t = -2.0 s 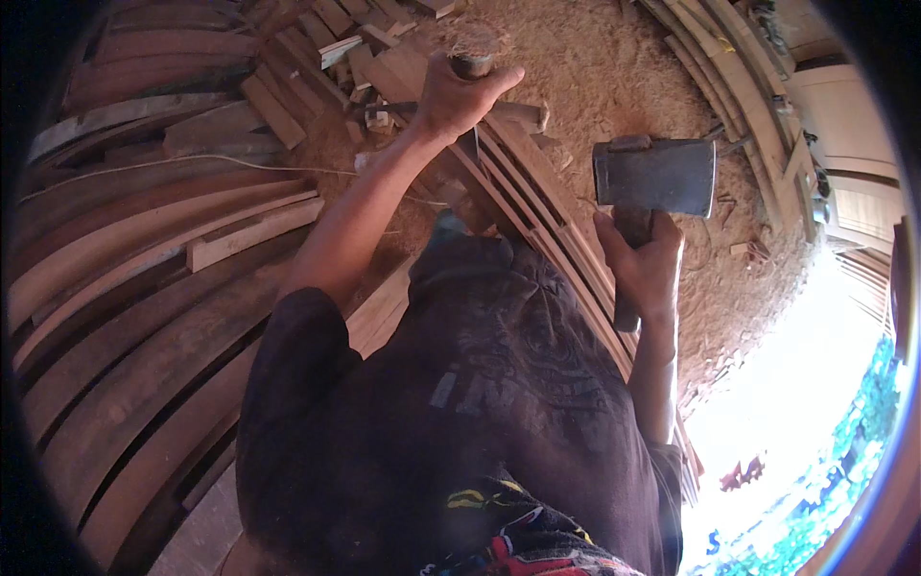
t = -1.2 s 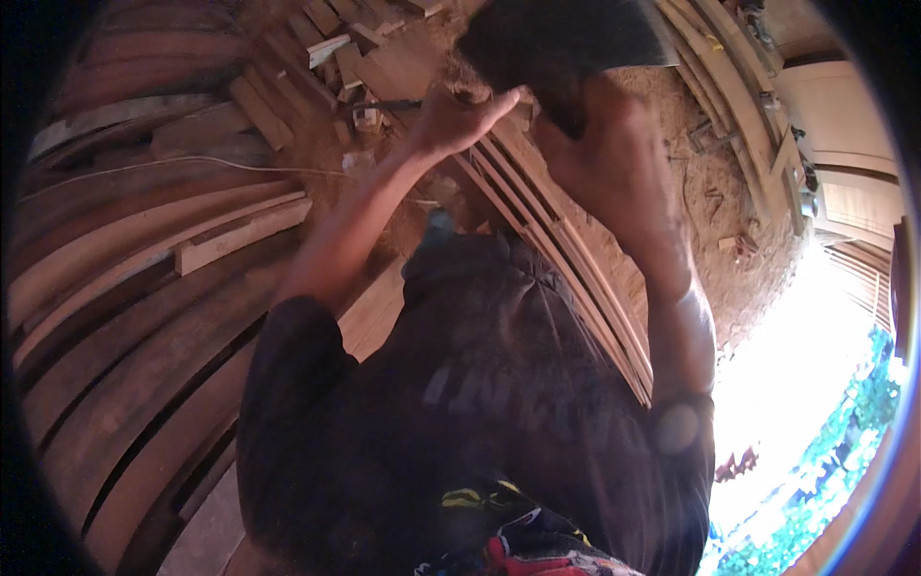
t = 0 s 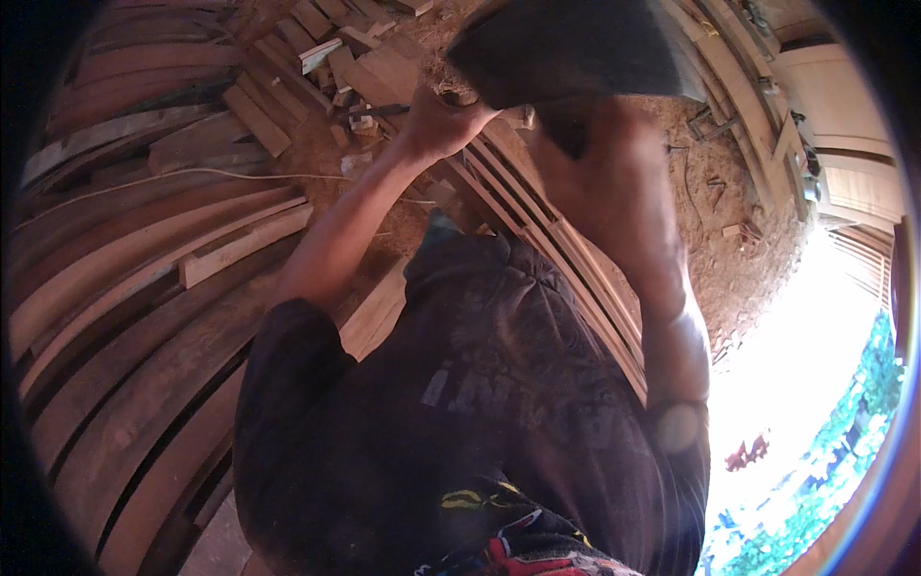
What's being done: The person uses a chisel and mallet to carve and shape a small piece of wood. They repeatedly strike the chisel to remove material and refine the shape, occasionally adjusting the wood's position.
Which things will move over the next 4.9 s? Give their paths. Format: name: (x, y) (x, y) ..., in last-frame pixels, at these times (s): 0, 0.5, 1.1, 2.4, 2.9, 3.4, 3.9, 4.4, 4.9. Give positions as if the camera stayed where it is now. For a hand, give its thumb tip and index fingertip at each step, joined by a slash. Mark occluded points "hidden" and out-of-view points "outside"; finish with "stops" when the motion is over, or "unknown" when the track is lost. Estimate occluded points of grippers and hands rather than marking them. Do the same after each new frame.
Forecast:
steel hatchet with wooden handle: (568, 55) (496, 87) (595, 106) (617, 134) (627, 150) (591, 111) (618, 140) (625, 155) (650, 120)
chisel with frayed wooden handle: (452, 92) (441, 93) (427, 95) (447, 122) (468, 121) (455, 145) (444, 107) (471, 114) (476, 124)
left hand: (502, 95)/(502, 76) (485, 129)/(492, 101) (479, 95)/(479, 89) (503, 116)/(494, 109) (515, 124)/(510, 122) (513, 151)/(520, 128) (501, 112)/(494, 108) (520, 123)/(517, 114) (522, 131)/(521, 122)
right hand: (534, 131)/(556, 119) (511, 173)/(530, 149) (564, 183)/(579, 167) (583, 206)/(599, 188) (588, 206)/(611, 201) (563, 201)/(589, 197) (585, 211)/(600, 200) (591, 212)/(612, 207) (596, 192)/(614, 179)

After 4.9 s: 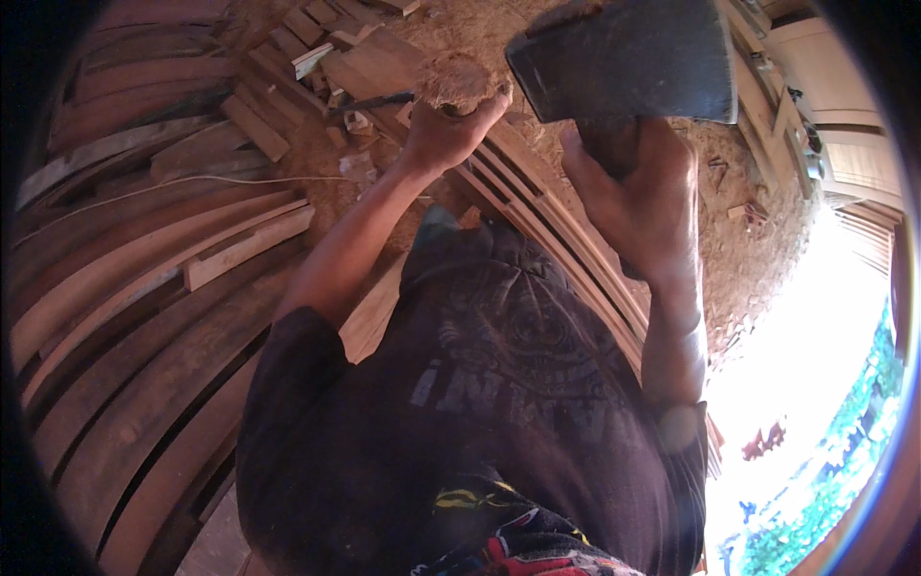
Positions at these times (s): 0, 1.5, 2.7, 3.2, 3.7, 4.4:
steel hatchet with wooden handle: (619, 69) (622, 121) (645, 108) (514, 134) (642, 146) (626, 165)
chisel with frayed wooden handle: (455, 101) (466, 136) (454, 125) (458, 124) (463, 122) (468, 128)
left hand: (501, 103)/(500, 96) (515, 126)/(502, 133) (503, 125)/(495, 122) (508, 152)/(510, 127) (524, 115)/(497, 133) (529, 125)/(509, 142)
right hand: (571, 146)/(591, 134) (592, 186)/(605, 169) (571, 184)/(590, 175) (524, 201)/(554, 194) (601, 201)/(623, 189) (593, 218)/(607, 200)

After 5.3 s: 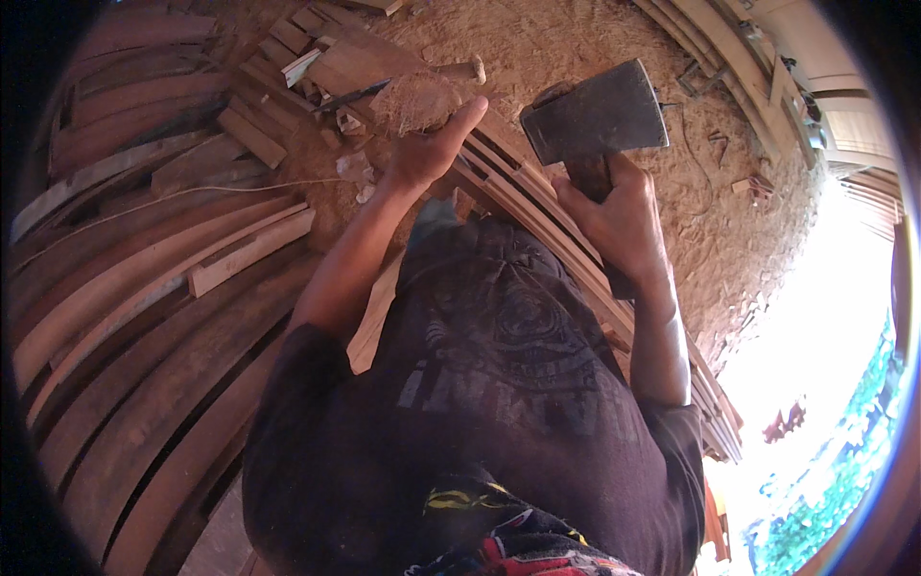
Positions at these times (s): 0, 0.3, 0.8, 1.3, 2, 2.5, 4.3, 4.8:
steel hatchet with wooden handle: (591, 121) (626, 93) (488, 141) (593, 119) (542, 87) (602, 110) (596, 163) (614, 148)
chisel with frayed wooden handle: (420, 115) (431, 115) (430, 166) (429, 101) (428, 154) (421, 99) (459, 172) (404, 104)
left hand: (484, 103)/(461, 122) (488, 109)/(477, 109) (488, 135)/(473, 127) (486, 91)/(459, 112) (478, 141)/(476, 124) (476, 88)/(466, 98) (506, 173)/(501, 157) (450, 79)/(427, 100)
right hand: (558, 180)/(579, 166) (559, 156)/(574, 148) (511, 186)/(527, 170) (568, 175)/(584, 165) (528, 177)/(538, 158) (575, 171)/(596, 165) (536, 211)/(546, 194) (580, 195)/(597, 190)

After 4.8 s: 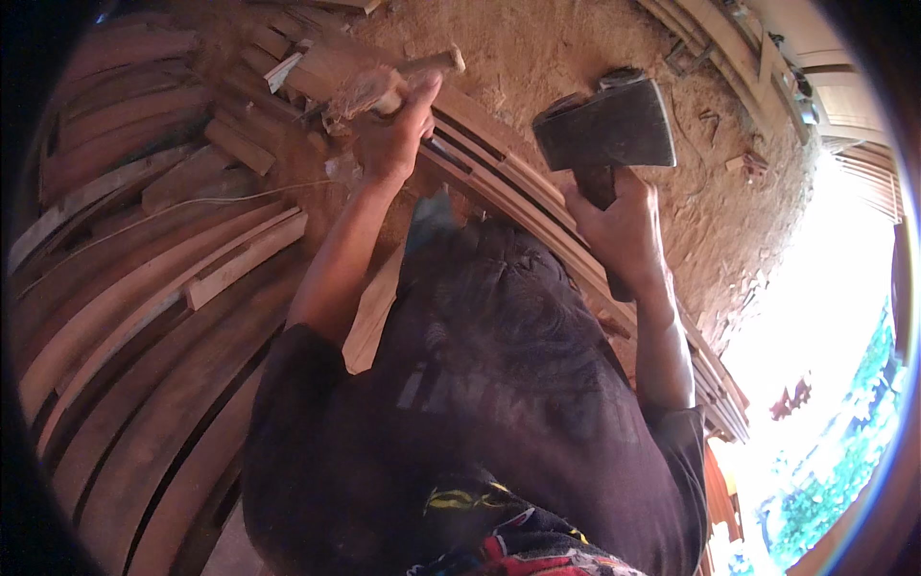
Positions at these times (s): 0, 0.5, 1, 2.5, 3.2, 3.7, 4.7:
steel hatchet with wooden handle: (600, 134) (594, 147) (513, 118) (589, 149) (659, 111) (640, 106) (523, 82)
chisel with frayed wooden handle: (381, 104) (434, 123) (427, 162) (414, 89) (370, 91) (393, 82) (400, 139)
left hand: (426, 75)/(405, 98) (493, 107)/(475, 124) (505, 160)/(488, 126) (477, 84)/(459, 105) (433, 68)/(419, 93) (461, 68)/(446, 89) (456, 120)/(449, 113)
right hand: (567, 185)/(585, 178) (564, 193)/(587, 185) (535, 196)/(536, 173) (551, 202)/(567, 197) (542, 141)/(563, 117) (546, 143)/(576, 136) (457, 171)/(491, 172)

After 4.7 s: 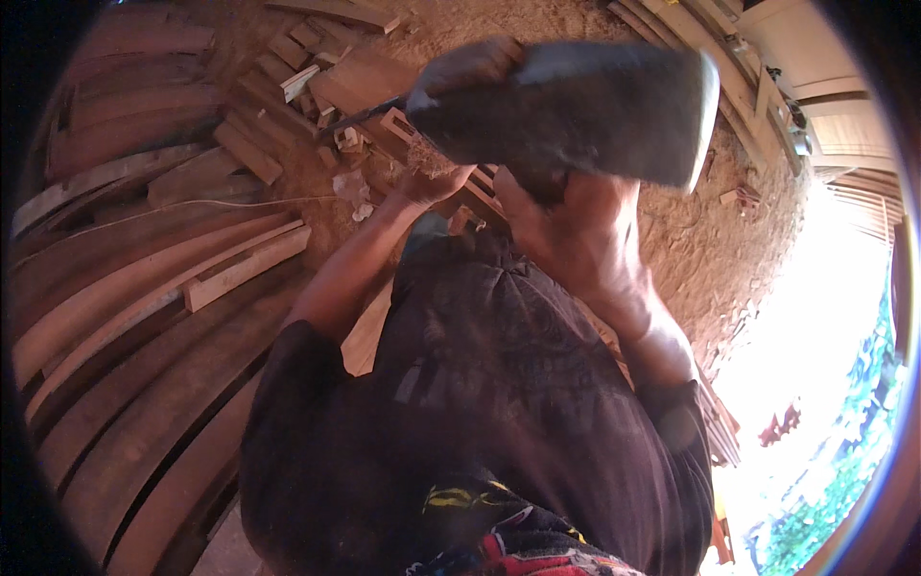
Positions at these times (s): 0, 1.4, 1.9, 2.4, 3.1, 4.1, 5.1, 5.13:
steel hatchet with wooden handle: (561, 115) (480, 148) (529, 117) (574, 144) (594, 175) (614, 286) (624, 258) (624, 258)
chisel with frayed wooden handle: (429, 158) hidden (439, 176) (421, 135) (450, 129) (598, 238) (562, 249) (562, 249)
left hand: (483, 145)/(477, 137) (482, 164)/(486, 145) (493, 164)/(496, 142) (471, 131)/(467, 140) (504, 120)/(491, 132) (601, 237)/(601, 214) (557, 256)/(562, 232) (554, 255)/(559, 232)
right hand: (498, 190)/(526, 194) (498, 193)/(531, 198) (516, 194)/(523, 172) (550, 204)/(568, 189) (567, 222)/(582, 209) (595, 309)/(605, 283) (582, 270)/(588, 221) (580, 270)/(585, 220)

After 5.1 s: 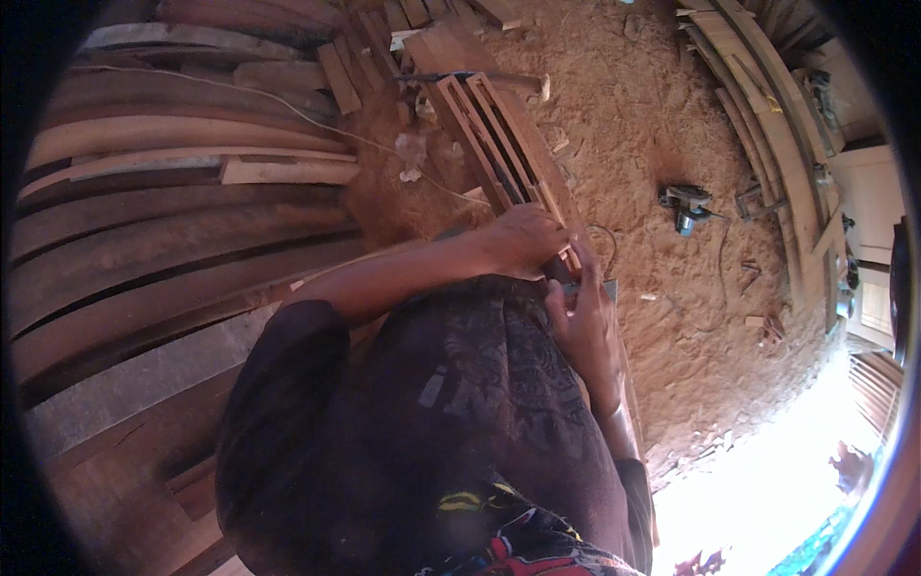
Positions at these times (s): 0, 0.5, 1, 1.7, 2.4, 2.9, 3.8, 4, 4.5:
steel hatchet with wooden handle: (607, 292) (607, 292) (607, 292) (594, 322) (589, 91) (404, 1) (568, 237) (599, 217) (623, 199)
chisel with frayed wooden handle: (550, 259) (525, 207) (517, 169) (440, 35) (412, 47) (417, 44) (426, 38) (417, 11) (430, 19)
left hand: (544, 266)/(558, 247) (534, 216)/(532, 203) (526, 183)/(524, 170) (482, 27)/(467, 48) (495, 47)/(488, 49) (471, 78)/(463, 81) (467, 31)/(455, 49) (467, 5)/(446, 22) (477, 5)/(459, 26)
right hand: (555, 282)/(580, 236) (520, 217)/(538, 174) (505, 160)/(532, 122) (573, 352)/(599, 339) (529, 150)/(575, 156) (446, 75)/(459, 32) (542, 266)/(565, 259) (563, 242)/(583, 246) (568, 209)/(586, 224)

